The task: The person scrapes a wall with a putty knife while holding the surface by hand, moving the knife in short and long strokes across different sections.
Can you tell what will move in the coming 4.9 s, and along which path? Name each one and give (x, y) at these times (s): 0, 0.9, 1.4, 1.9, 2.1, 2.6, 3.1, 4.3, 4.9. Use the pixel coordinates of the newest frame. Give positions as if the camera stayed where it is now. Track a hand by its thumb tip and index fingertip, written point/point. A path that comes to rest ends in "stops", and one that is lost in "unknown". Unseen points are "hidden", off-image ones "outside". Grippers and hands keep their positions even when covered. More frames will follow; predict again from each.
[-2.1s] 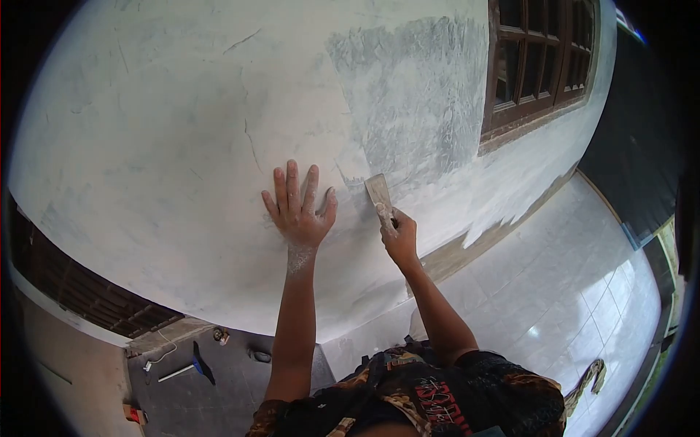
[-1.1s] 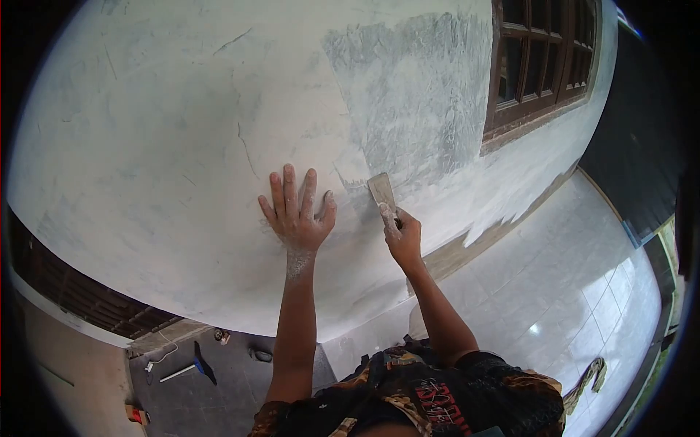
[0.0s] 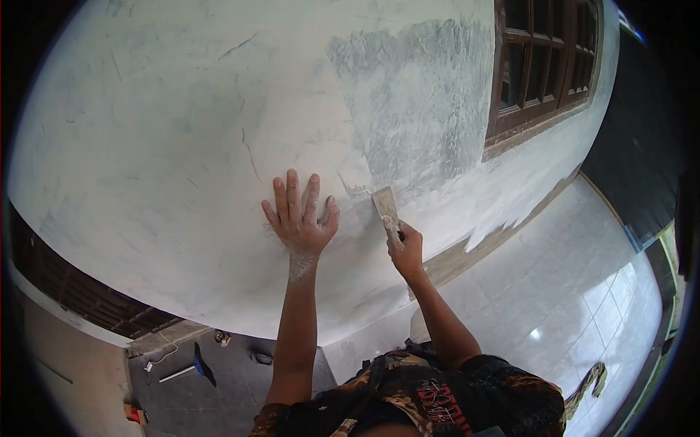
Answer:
metal putty knife: (389, 215) (384, 204) (381, 215) (383, 208) (381, 204) (387, 213) (387, 199) (381, 210) (378, 202)
right hand: (384, 219)/(387, 234) (380, 210)/(384, 229) (379, 220)/(379, 231) (378, 211)/(379, 226) (379, 211)/(377, 219) (381, 216)/(381, 229) (384, 209)/(383, 221) (378, 216)/(382, 229) (374, 214)/(381, 228)

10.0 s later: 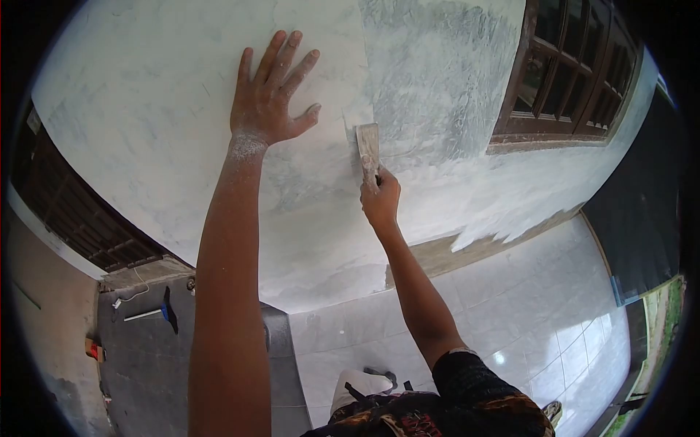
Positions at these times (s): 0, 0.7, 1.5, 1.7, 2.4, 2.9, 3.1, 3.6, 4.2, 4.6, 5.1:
metal putty knife: (370, 155) (372, 151) (377, 168) (376, 157) (381, 159) (384, 159) (384, 158) (384, 153) (381, 162) (382, 148) (379, 163)
right hand: (363, 164)/(364, 183) (366, 163)/(367, 181) (371, 174)/(369, 185) (369, 168)/(371, 187) (374, 168)/(377, 188) (378, 177)/(378, 185) (378, 166)/(381, 183) (378, 162)/(381, 183) (375, 168)/(377, 184) (378, 161)/(380, 176) (376, 169)/(376, 183)

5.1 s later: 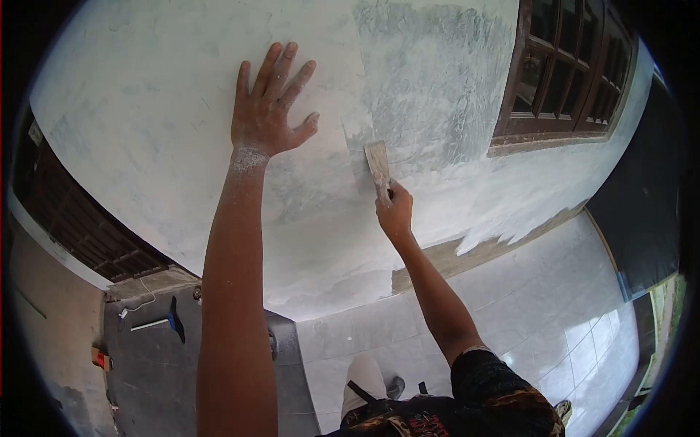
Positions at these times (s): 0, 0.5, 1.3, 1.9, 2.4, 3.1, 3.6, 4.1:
metal putty knife: (381, 170) (380, 156) (374, 166) (372, 157) (375, 175) (377, 171) (370, 163) (370, 163)

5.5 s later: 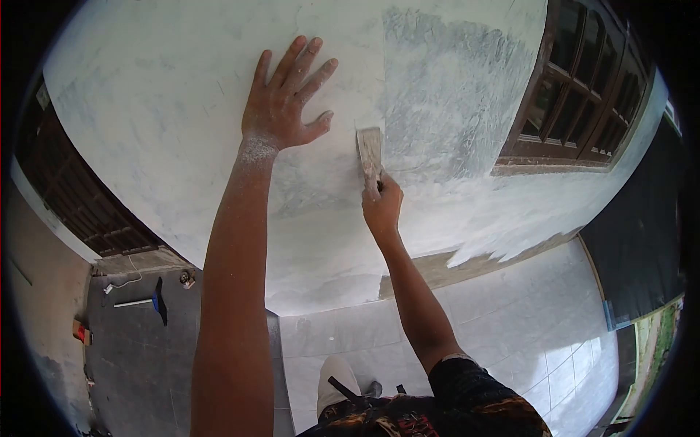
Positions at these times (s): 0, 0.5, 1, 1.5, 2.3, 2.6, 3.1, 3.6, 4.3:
metal putty knife: (371, 160) (371, 170) (372, 166) (382, 171) (395, 158) (393, 160) (393, 173) (391, 160) (388, 155)
right hand: (367, 167)/(367, 183) (364, 176)/(367, 194) (366, 173)/(367, 189) (375, 182)/(374, 198) (390, 167)/(389, 186) (391, 168)/(388, 188) (389, 174)/(387, 196) (387, 166)/(387, 189) (384, 162)/(383, 184)

